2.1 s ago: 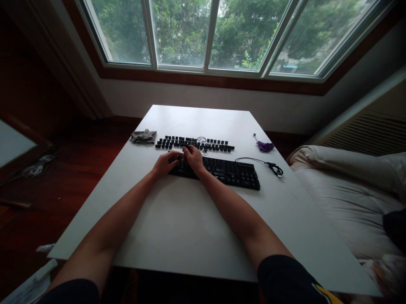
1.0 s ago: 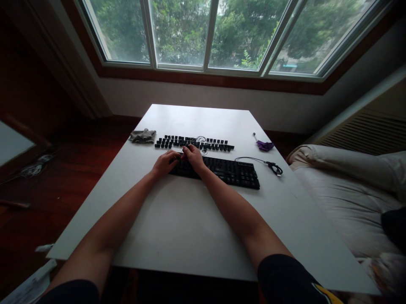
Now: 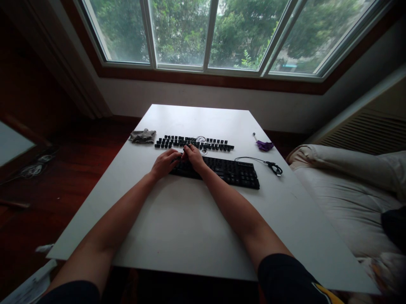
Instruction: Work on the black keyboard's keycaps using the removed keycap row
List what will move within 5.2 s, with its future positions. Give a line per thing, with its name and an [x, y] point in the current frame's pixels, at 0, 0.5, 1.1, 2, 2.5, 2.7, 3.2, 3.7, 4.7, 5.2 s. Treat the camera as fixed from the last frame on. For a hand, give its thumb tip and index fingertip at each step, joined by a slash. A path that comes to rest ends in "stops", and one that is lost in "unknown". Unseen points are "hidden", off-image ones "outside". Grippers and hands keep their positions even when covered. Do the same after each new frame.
keycap puller: [184, 151] [184, 151] [184, 151] [184, 151] [183, 152] [183, 154] [199, 157] [219, 173] stops
black keycap: hidden hidden [180, 157] [179, 155] [161, 151] [162, 152] [160, 151] [171, 143] [172, 143] hidden
left hand: [178, 161]/[183, 156] [178, 160]/[183, 156] [180, 161]/[183, 156] [178, 158]/[179, 154] [164, 153]/[164, 150] [164, 153]/[165, 151] [164, 153]/[164, 151] [175, 147]/[176, 146] stops
right hand: [184, 145]/[186, 150] [183, 146]/[185, 150] [182, 148]/[185, 151] [183, 147]/[185, 150] [180, 148]/[184, 151] [179, 150]/[183, 153] [198, 157]/[199, 160] [218, 172]/[218, 174] [220, 175]/[220, 178] [219, 175]/[220, 178]

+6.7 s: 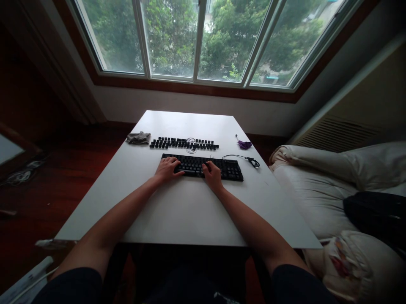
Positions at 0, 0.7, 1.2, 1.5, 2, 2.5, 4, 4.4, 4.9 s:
keycap puller: [206, 165] [197, 154] [190, 153] stops
right hand: [204, 164]/[205, 166] [197, 154]/[195, 154] [188, 153]/[188, 153] [188, 152]/[189, 154] [188, 158]/[187, 158] [189, 159]/[188, 156] stops

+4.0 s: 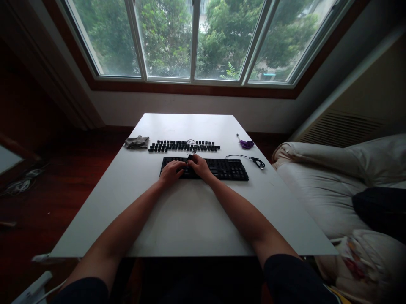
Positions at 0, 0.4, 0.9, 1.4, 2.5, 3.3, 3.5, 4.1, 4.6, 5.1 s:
black keycap: [187, 165] [186, 164] [186, 164] [170, 157] [168, 149] [169, 148] [169, 148] [169, 149] hidden hidden
left hand: [183, 170]/[186, 165] [184, 170]/[188, 166] [184, 169]/[187, 165] [173, 157]/[174, 154] [170, 151]/[171, 149] [172, 151]/[173, 149] [172, 151]/[172, 150] [170, 151]/[170, 150] [165, 151]/[168, 148] [167, 155]/[169, 154]

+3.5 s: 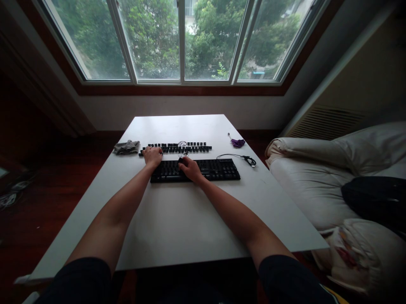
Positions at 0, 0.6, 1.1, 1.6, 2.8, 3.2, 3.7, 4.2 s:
left hand: [162, 154]/[162, 153] [160, 155]/[160, 153] [154, 155]/[158, 151] [157, 159]/[159, 158] [160, 161]/[160, 161] [170, 164]/[172, 164] [182, 178]/[182, 168] [181, 173]/[182, 169]
right hand: [180, 164]/[180, 165] [180, 164]/[181, 165] [180, 164]/[180, 164] [180, 164]/[180, 165] [181, 161]/[182, 162] [187, 157]/[185, 157] stops

